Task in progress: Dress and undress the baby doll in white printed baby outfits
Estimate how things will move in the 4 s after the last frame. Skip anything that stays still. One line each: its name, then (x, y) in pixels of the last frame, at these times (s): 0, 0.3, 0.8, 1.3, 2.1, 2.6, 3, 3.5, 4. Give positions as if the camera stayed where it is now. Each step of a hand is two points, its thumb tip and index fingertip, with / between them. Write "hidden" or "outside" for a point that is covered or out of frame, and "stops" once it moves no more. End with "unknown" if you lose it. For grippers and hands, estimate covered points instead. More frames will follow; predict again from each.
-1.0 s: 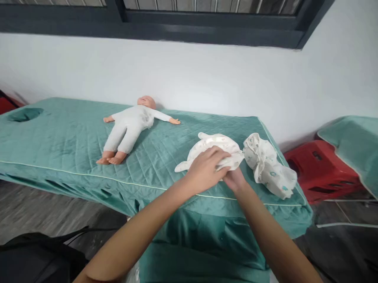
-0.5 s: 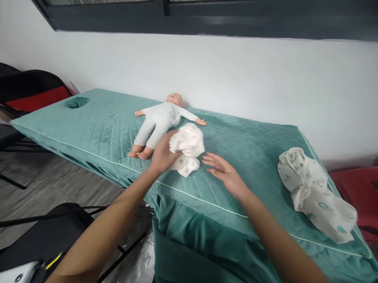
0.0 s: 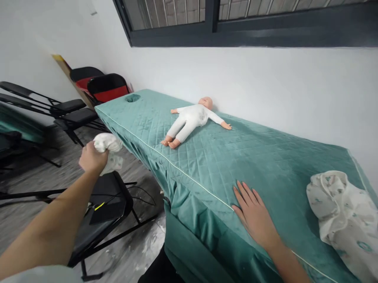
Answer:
white baby garment: (109, 148) (96, 189) (100, 201) (119, 195) stops
white printed baby shirt: (337, 206) (337, 206) (337, 206) (337, 206) (337, 206) (337, 206) (319, 194) (251, 162) (253, 163)
white printed baby pants: (361, 248) (361, 248) (361, 248) (361, 248) (361, 248) (361, 248) (348, 243) (284, 194) (284, 185)
left hand: (108, 146)/(105, 147) (96, 186)/(91, 182) (110, 206)/(101, 198) (147, 200)/(152, 193) (181, 239)/(175, 254) (251, 228)/(240, 232) (285, 171)/(280, 167) (249, 156)/(244, 149) unknown
right hand: (233, 207)/(233, 188) (235, 215)/(232, 196) (234, 217)/(231, 196) (232, 236)/(224, 219) outside (310, 265)/(303, 256) (318, 190)/(334, 184) (266, 164)/(262, 154) (249, 164)/(249, 147)

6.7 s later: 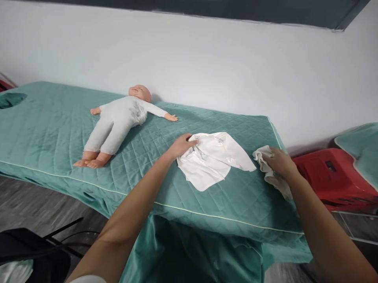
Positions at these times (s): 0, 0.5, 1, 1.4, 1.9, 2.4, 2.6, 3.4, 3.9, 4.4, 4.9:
white printed baby shirt: (210, 158) (210, 159) (210, 159) (217, 155) (213, 141) (218, 166) (208, 161) (204, 158) (205, 147) stops
white printed baby pants: (273, 169) (277, 175) stops
left hand: (199, 142)/(197, 140) (193, 144)/(194, 144) (195, 136)/(195, 139) (227, 119)/(227, 121) (183, 119)/(188, 116) (175, 127)/(166, 129) (179, 134)/(172, 131) (195, 141)/(195, 130) (198, 133)/(196, 122) (197, 133)/(195, 122) (198, 134)/(195, 126)
right hand: (262, 153)/(268, 148) (270, 159)/(271, 158) (269, 153)/(274, 145) (219, 132)/(214, 129) (264, 116)/(253, 121) (280, 136)/(270, 132) (248, 139)/(243, 133) (209, 147)/(218, 135) (211, 136)/(220, 126) (212, 137)/(220, 126) (215, 137)/(220, 130)

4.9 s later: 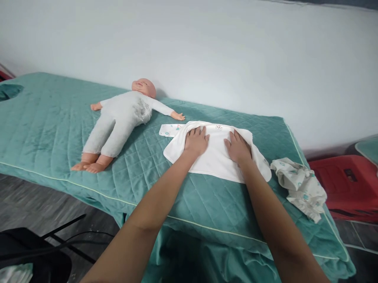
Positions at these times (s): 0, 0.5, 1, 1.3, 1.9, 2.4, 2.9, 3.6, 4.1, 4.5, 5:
white printed baby shirt: (216, 153) (216, 151) (215, 150) (213, 150) (213, 154) (212, 151) (215, 152) (213, 152) (213, 152) (208, 151) (208, 151)
left hand: (208, 136)/(204, 127) (206, 134)/(203, 125) (207, 135)/(202, 128) (208, 148)/(202, 137) (173, 156)/(173, 147) (171, 133)/(172, 123) (164, 129)/(164, 124) (158, 135)/(160, 130) (157, 135)/(160, 132) stops
right hand: (226, 139)/(231, 132) (227, 140)/(232, 130) (226, 140)/(229, 133) (217, 152)/(221, 141) (217, 191)/(219, 171) (191, 141)/(196, 131) (186, 151)/(191, 138) (254, 141)/(254, 146) (250, 155)/(241, 153) (251, 155)/(255, 157) (271, 148)/(277, 147)

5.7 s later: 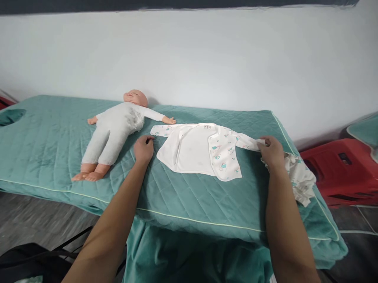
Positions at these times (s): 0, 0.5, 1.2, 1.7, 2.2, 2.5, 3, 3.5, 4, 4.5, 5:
left hand: (151, 141)/(154, 139) (151, 141)/(155, 139) (211, 160)/(208, 152) (243, 154)/(248, 144) (250, 176)/(255, 168) (252, 175)/(257, 169) (248, 169)/(255, 167) (223, 152)/(226, 147) (194, 136)/(192, 126) (194, 135)/(193, 125) (198, 134)/(193, 122)
right hand: (260, 144)/(259, 138) (267, 143)/(264, 134) (227, 145)/(225, 138) (241, 135)/(236, 135) (232, 152)/(231, 145) (245, 136)/(246, 139) (243, 140)/(242, 139) (240, 146)/(234, 137) (237, 143)/(232, 134) (215, 136)/(215, 129) (221, 134)/(221, 125)

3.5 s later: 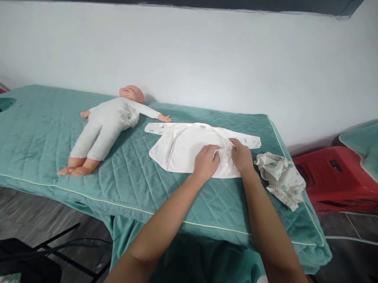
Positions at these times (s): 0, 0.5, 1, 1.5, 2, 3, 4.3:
left hand: (216, 153)/(219, 149) (188, 136)/(187, 126) (188, 135)/(188, 124) (192, 134)/(188, 121) (192, 134)/(188, 124) (194, 145)/(187, 135) (93, 115)/(110, 127)
right hand: (233, 148)/(228, 139) (230, 145)/(226, 136) (210, 137)/(210, 130) (215, 136)/(216, 126) (205, 136)/(214, 126) (202, 145)/(211, 136) (123, 92)/(139, 95)

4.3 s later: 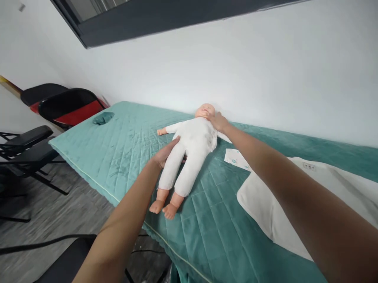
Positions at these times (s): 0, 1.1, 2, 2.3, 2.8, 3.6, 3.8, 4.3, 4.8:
white printed baby shirt: (307, 203) (307, 203) (277, 198) (278, 198) (282, 200) (297, 201) (297, 199) (311, 196) (343, 194)
baby doll: (194, 141) (357, 209) (359, 218) (360, 217) (351, 211) (354, 209) (351, 206) (334, 202) (337, 199)
left hand: (180, 137)/(190, 149) (319, 187)/(304, 174) (266, 166)/(265, 167) (262, 163)/(259, 164) (290, 174)/(283, 176) (299, 170)/(290, 175) (313, 158)/(310, 162) (359, 169)/(345, 167) outside
right hand: (207, 112)/(215, 113) (365, 140)/(371, 131) (292, 166)/(288, 159) (288, 171)/(288, 165) (286, 165)/(283, 158) outside outside outside/(367, 167) outside/(370, 173)

